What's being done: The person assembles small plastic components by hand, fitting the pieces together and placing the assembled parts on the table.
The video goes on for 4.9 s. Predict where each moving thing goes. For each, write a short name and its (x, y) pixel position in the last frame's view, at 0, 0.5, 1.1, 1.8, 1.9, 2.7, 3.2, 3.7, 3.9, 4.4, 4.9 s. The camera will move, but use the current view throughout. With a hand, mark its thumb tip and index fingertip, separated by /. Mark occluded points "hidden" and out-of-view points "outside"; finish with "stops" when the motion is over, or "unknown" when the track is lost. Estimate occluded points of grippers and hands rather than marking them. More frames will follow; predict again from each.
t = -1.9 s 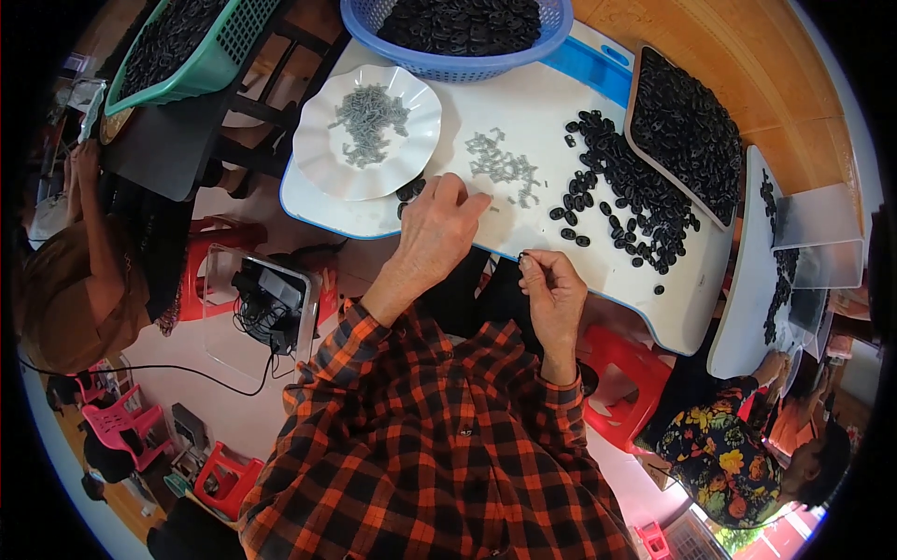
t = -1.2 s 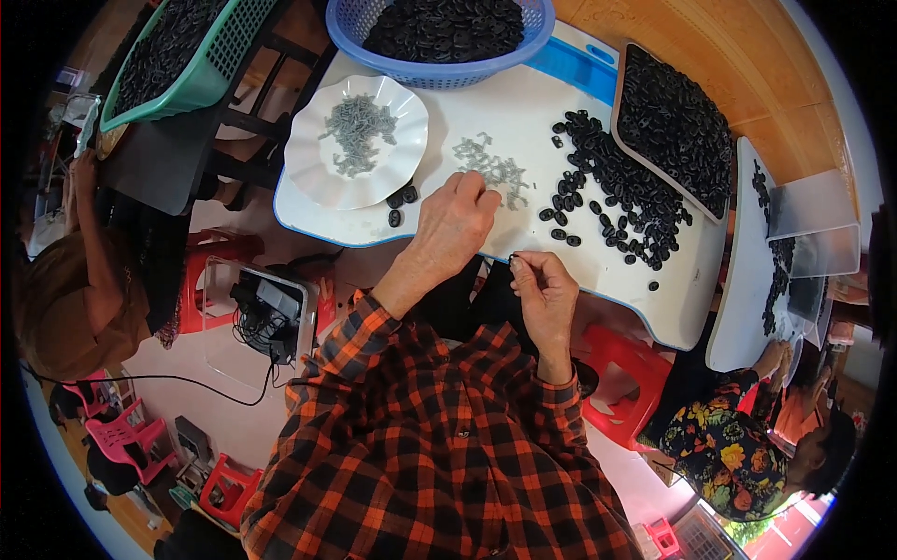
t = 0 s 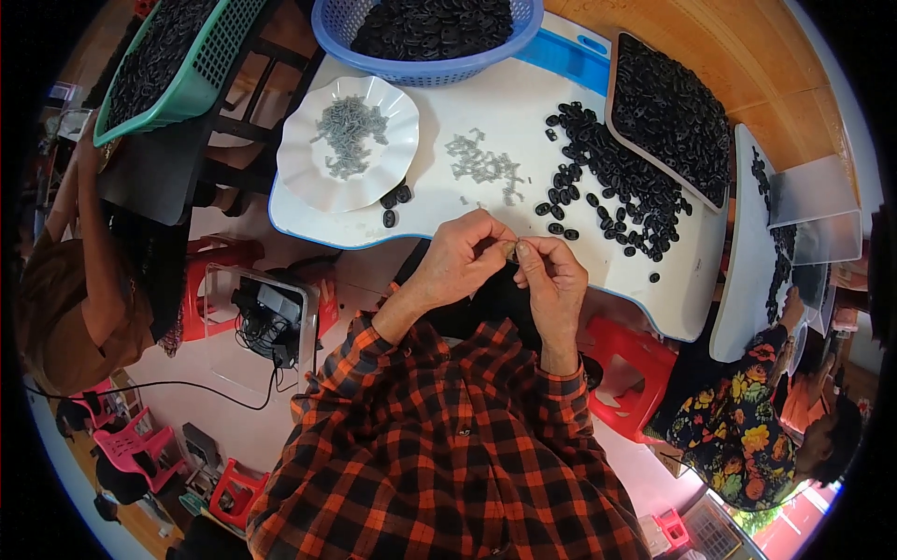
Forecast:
black oval plastic piece: (514, 251) (516, 258) (508, 245) (502, 242) (501, 244) (492, 244) hidden hidden hidden (515, 239) (513, 244)
small gray plastic pin: (509, 246) (512, 256) (505, 241) (500, 238) (499, 240) (488, 241) hidden hidden hidden hidden hidden
left hand: (504, 246)/(505, 243) (508, 256)/(509, 258) (501, 238)/(506, 249) (495, 237)/(498, 244) (493, 236)/(501, 244) (482, 238)/(473, 234) (461, 219)/(463, 208) (454, 209)/(464, 188) (456, 206)/(461, 190) (462, 206)/(467, 194) (465, 209)/(465, 197)
right hand: (525, 248)/(522, 244) (522, 256)/(520, 257) (516, 252)/(513, 251) (507, 246)/(507, 245) (506, 248)/(508, 245) (499, 241)/(504, 241) (509, 224)/(514, 224) (522, 212)/(524, 203) (522, 221)/(524, 217) (522, 240)/(522, 232) (520, 247)/(519, 236)

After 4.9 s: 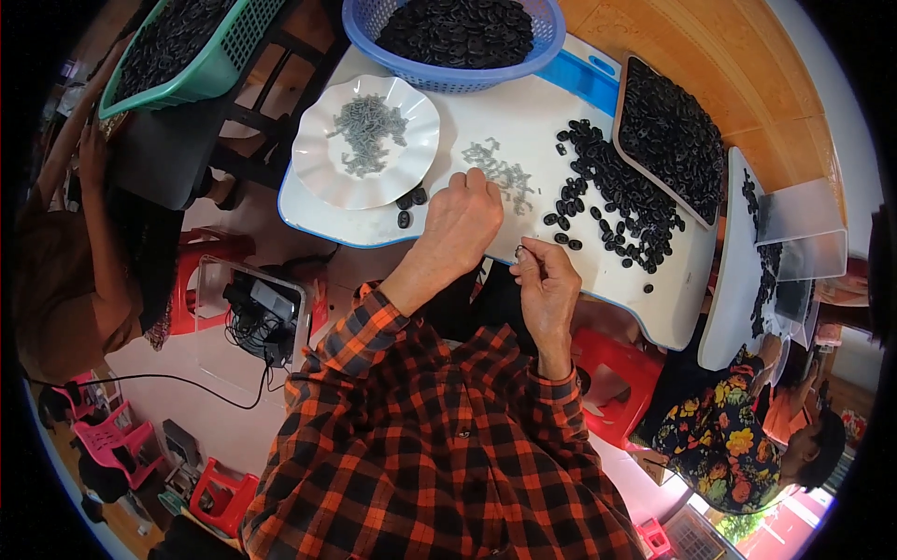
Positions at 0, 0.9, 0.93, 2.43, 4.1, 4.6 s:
small gray plastic pin: hidden (513, 237) (514, 239) (526, 262) (520, 262) (516, 262)
left hand: (475, 214)/(477, 202) (503, 231)/(514, 231) (504, 233)/(515, 232) (519, 266)/(522, 258) (509, 259)/(518, 259) (506, 253)/(518, 262)
right hand: (527, 254)/(526, 243) (536, 252)/(536, 241) (536, 252)/(536, 241) (539, 262)/(539, 251) (533, 273)/(534, 259) (530, 274)/(530, 259)

